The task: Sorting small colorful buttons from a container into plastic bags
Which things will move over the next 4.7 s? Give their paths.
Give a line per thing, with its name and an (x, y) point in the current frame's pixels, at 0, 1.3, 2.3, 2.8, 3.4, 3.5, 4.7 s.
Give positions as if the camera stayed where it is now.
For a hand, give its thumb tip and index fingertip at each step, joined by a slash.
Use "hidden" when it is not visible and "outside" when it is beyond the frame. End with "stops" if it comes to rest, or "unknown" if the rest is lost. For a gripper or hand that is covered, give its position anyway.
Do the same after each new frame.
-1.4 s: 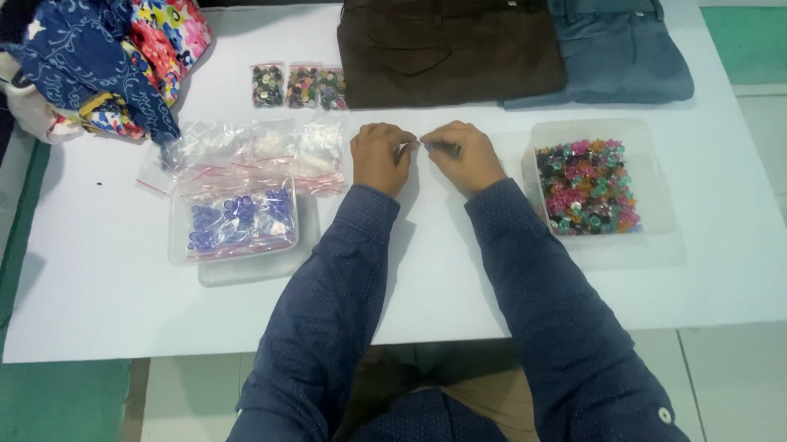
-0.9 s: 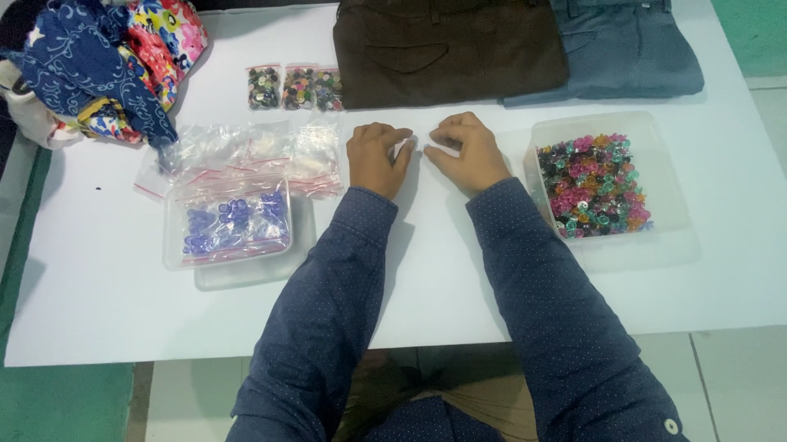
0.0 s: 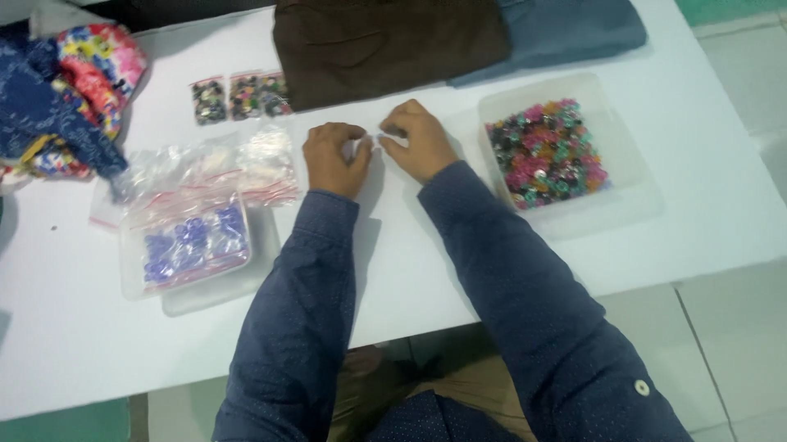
left hand: (366, 143)/(364, 136) (500, 167)/(511, 134) (537, 157)/(534, 152) (529, 139)/(548, 119) (528, 137)/(540, 134) (531, 142)/(539, 136) (525, 137)/(540, 137)
right hand: (381, 139)/(380, 127) (554, 184)/(547, 177) (630, 146)/(608, 133) (599, 150)/(590, 140) (628, 142)/(617, 128) (621, 142)/(611, 131) (615, 136)/(586, 128)

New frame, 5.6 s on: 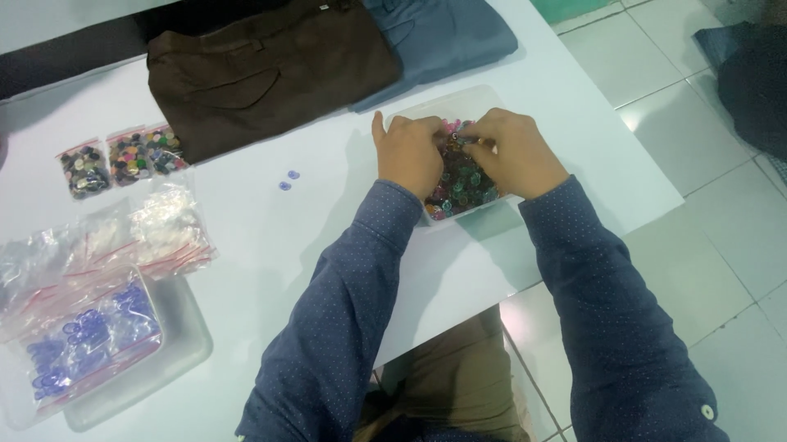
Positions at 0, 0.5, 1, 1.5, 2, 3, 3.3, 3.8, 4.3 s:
translucent purple button: hidden hidden hidden hidden hidden (470, 128) (464, 124) (446, 130) (304, 177)
translucent purple button: hidden hidden hidden hidden hidden hidden hidden (434, 138) (282, 202)
left hand: (427, 142)/(444, 141) (463, 127)/(466, 135) (428, 141)/(433, 134) (405, 152)/(421, 153) (415, 159)/(428, 153) (435, 142)/(443, 138) (454, 135)/(461, 128) (434, 143)/(437, 132) (282, 211)/(283, 201)
right hand: (472, 147)/(461, 132) (473, 137)/(462, 122) (460, 178)/(449, 155) (491, 147)/(482, 130) (497, 155)/(490, 139) (474, 140)/(464, 127) (474, 130)/(467, 118) (446, 145)/(443, 131) (302, 194)/(293, 186)

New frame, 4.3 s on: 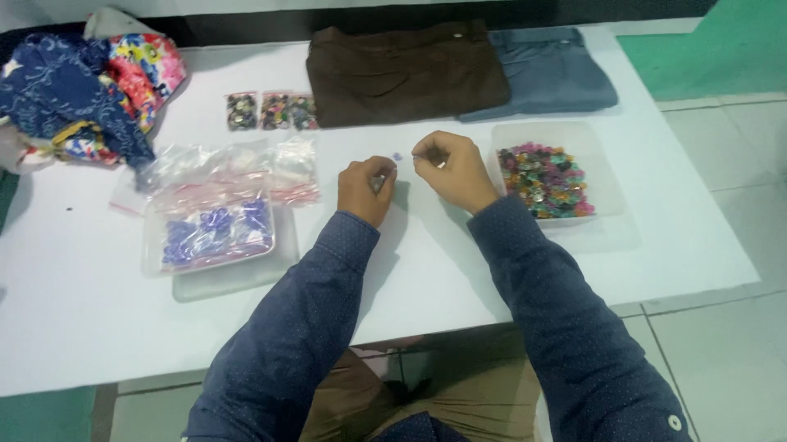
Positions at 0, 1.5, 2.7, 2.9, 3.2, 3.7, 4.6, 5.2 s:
translucent purple button: (414, 155) (398, 172) stops
left hand: (391, 176)/(395, 167) (377, 162)/(380, 154) (385, 164)/(382, 157) (384, 173)/(381, 162) (399, 185)/(402, 167) (515, 199)/(530, 189) (521, 161)/(550, 149) (521, 155)/(546, 144)
right hand: (419, 161)/(415, 153) (405, 145)/(398, 143) (409, 161)/(404, 153) (411, 166)/(412, 156) (423, 186)/(416, 171) (592, 191)/(579, 184) (585, 199)/(559, 177) (542, 180)/(532, 167)

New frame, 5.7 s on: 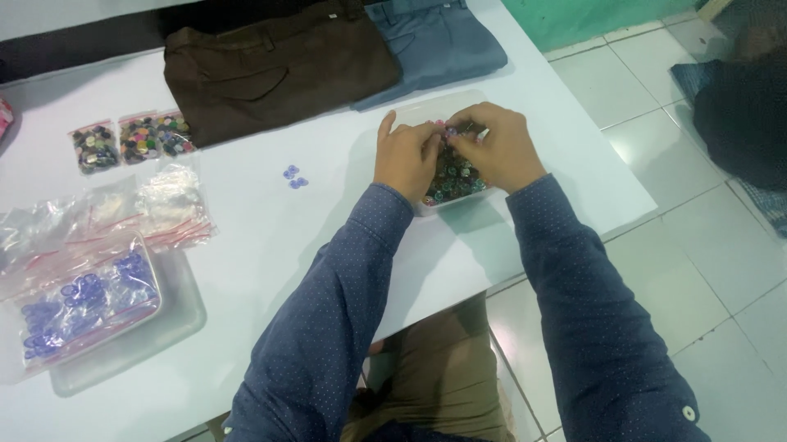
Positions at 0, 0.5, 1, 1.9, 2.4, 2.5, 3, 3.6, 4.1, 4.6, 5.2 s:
translucent purple button: hidden hidden hidden hidden hidden hidden hidden hidden hidden (457, 131) (406, 139)
left hand: (434, 138)/(444, 134) (441, 143)/(443, 139) (441, 139)/(435, 141) (430, 157)/(429, 156) (426, 127)/(426, 124) (426, 129)/(424, 126) (417, 114)/(415, 120) (411, 135)/(411, 138) (411, 136)/(408, 139) (411, 132)/(413, 128) (398, 150)/(394, 145)
right hand: (451, 137)/(448, 123) (495, 145)/(487, 126) (475, 144)/(455, 141) (489, 149)/(475, 138) (439, 160)/(431, 143) (442, 168)/(433, 155) (497, 143)/(484, 152) (472, 145)/(456, 139) (456, 151)/(450, 146) (460, 138)/(451, 105) (410, 144)/(404, 121)

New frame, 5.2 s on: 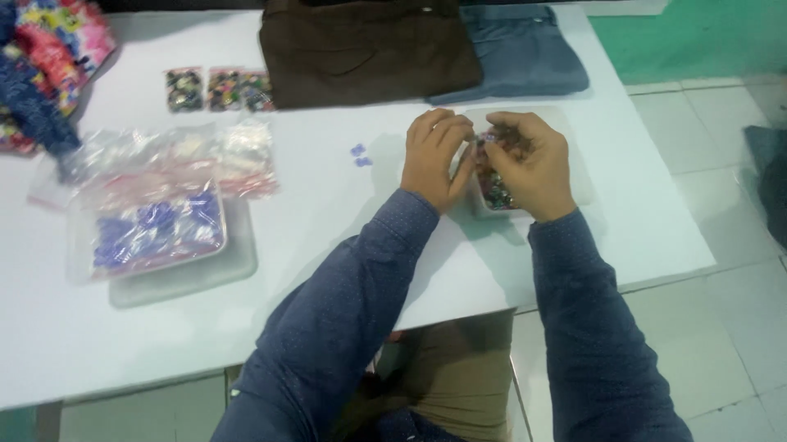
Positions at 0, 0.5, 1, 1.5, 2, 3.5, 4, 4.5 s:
translucent purple button: (487, 139) (380, 163) (371, 169) (370, 170) (367, 171) (370, 177) stops
left hand: (475, 149)/(472, 142) (359, 174)/(359, 169) (355, 172)/(354, 167) (354, 171)/(353, 168) (351, 176)/(350, 168) (340, 173)/(342, 162) (345, 172)/(347, 159) (347, 174)/(345, 153)
right hand: (490, 145)/(490, 121) (382, 171)/(372, 143) (374, 175)/(368, 149) (378, 175)/(372, 152) (374, 175)/(370, 153) (379, 172)/(371, 154) (372, 166)/(355, 136) (380, 161)/(351, 130)

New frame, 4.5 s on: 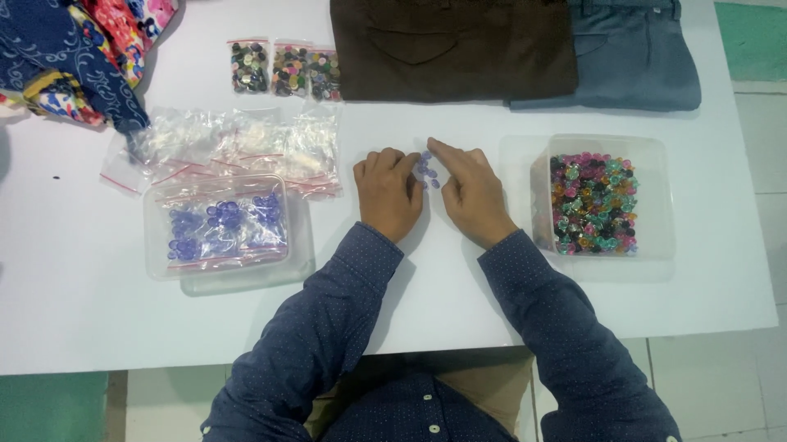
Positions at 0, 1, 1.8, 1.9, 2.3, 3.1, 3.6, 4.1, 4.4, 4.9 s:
left hand: (415, 183)/(416, 161) (444, 253)/(450, 232) (611, 215)/(635, 200) (590, 221)/(614, 209) (582, 218)/(589, 209) (591, 212)/(627, 172) (594, 214)/(622, 183) (607, 228)/(627, 195) (603, 229)/(625, 195) (600, 229)/(621, 197)
right hand: (456, 182)/(430, 144) (487, 254)/(476, 227) (690, 220)/(670, 196) (685, 224)/(669, 196) (671, 220)/(662, 198) (626, 196)/(612, 165) (622, 196)/(618, 161) (637, 215)/(635, 184) (625, 214)/(625, 183) (641, 199)/(632, 167)

